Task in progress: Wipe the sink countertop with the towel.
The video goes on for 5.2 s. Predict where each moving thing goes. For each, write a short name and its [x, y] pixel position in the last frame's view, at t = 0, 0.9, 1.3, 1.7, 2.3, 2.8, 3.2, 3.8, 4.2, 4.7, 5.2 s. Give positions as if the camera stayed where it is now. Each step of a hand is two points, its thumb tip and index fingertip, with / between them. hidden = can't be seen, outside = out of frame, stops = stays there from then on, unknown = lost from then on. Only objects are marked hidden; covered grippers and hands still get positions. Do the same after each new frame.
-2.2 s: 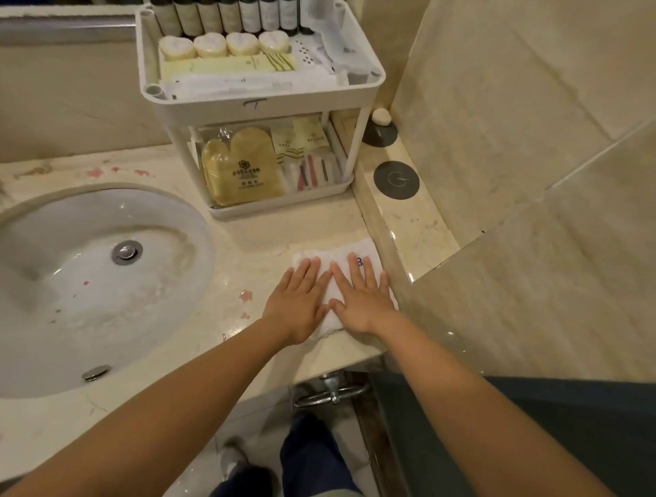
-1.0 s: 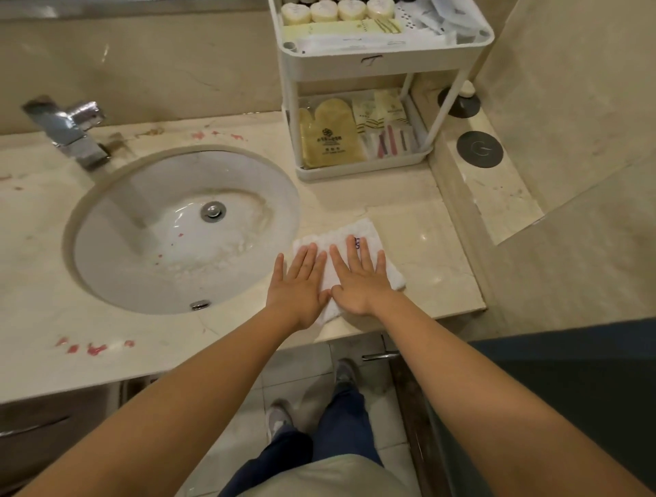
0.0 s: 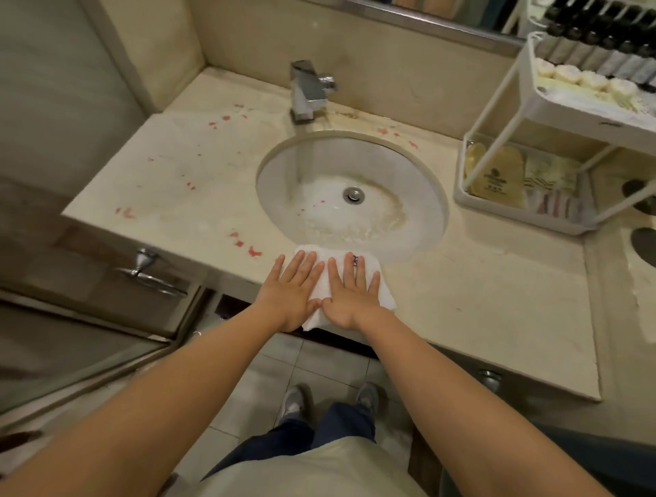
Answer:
white folded towel: [338, 288] [237, 248] [238, 245] [213, 237] [132, 209] [114, 191] [149, 209] [199, 214] [214, 182] [235, 135] [253, 101]
left hand: [320, 295]/[319, 258] [237, 257]/[211, 236] [236, 253]/[207, 235] [215, 243]/[182, 229] [131, 215]/[102, 199] [112, 201]/[86, 182] [140, 219]/[128, 191] [190, 220]/[188, 192] [207, 185]/[207, 158] [228, 137]/[230, 114] [248, 102]/[249, 82]
right hand: [322, 297]/[332, 258] [246, 249]/[225, 230] [251, 251]/[230, 229] [227, 239]/[202, 219] [148, 211]/[123, 191] [124, 200]/[109, 177] [156, 224]/[151, 195] [195, 233]/[207, 203] [207, 191]/[223, 170] [226, 141]/[241, 126] [245, 106]/[258, 92]

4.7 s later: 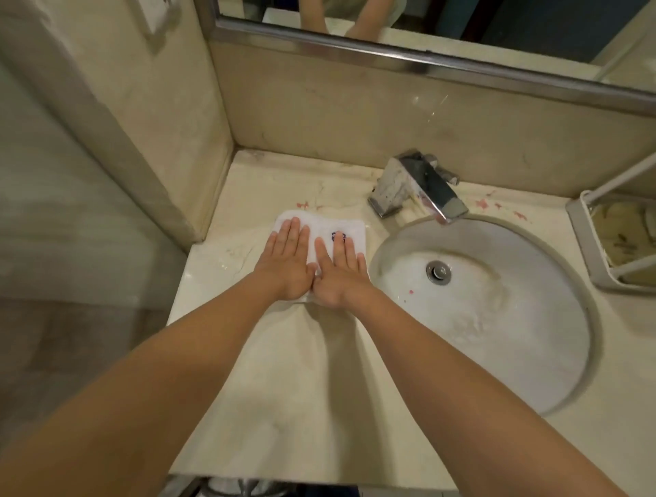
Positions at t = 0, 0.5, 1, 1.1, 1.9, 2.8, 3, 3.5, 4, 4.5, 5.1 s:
white folded towel: [319, 254] [319, 193] [311, 202] [305, 212] [229, 320] [299, 401] [327, 404] [433, 419] [503, 444] [514, 433] [568, 300]
left hand: [312, 260]/[302, 224] [314, 198]/[305, 167] [305, 209]/[296, 178] [299, 220]/[290, 188] [225, 334]/[205, 295] [292, 419]/[277, 367] [320, 421]/[305, 369] [433, 432]/[412, 383] [507, 469]/[479, 401] [507, 453]/[482, 432] [555, 284]/[538, 271]
right hand: [314, 269]/[321, 237] [314, 205]/[320, 179] [308, 215]/[313, 187] [302, 225]/[307, 197] [228, 344]/[231, 298] [306, 436]/[305, 377] [337, 439]/[332, 379] [453, 452]/[437, 393] outside/[497, 412] [549, 442]/[542, 445] [608, 282]/[584, 283]

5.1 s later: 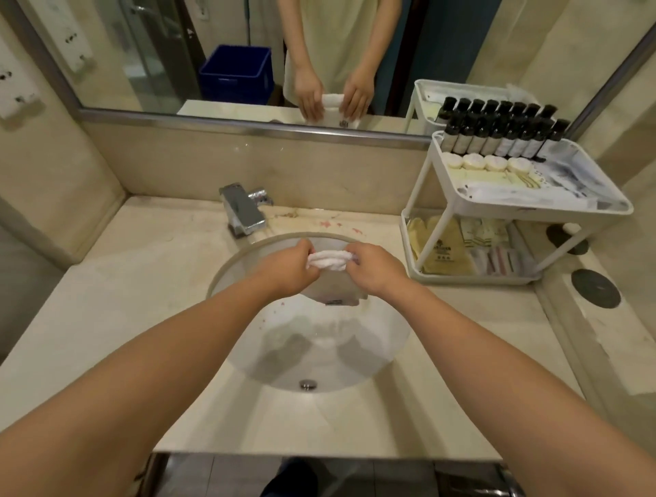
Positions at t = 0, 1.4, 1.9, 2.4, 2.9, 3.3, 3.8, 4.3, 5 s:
white folded towel: [331, 277] [355, 220] [318, 218] [295, 221] [356, 231] [366, 258] [451, 297] [571, 383] [547, 409]
left hand: [316, 264]/[308, 257] [340, 234]/[355, 208] [299, 236]/[313, 205] [278, 244]/[283, 210] [343, 245]/[355, 220] [354, 246]/[356, 244] [441, 272]/[438, 269] [557, 372]/[562, 358] [532, 425]/[545, 391]
right hand: [352, 259]/[344, 264] [372, 236]/[364, 209] [335, 236]/[324, 208] [316, 235]/[298, 209] [377, 249]/[363, 225] [385, 255]/[371, 250] [484, 284]/[462, 281] [604, 387]/[571, 357] [564, 435]/[545, 390]

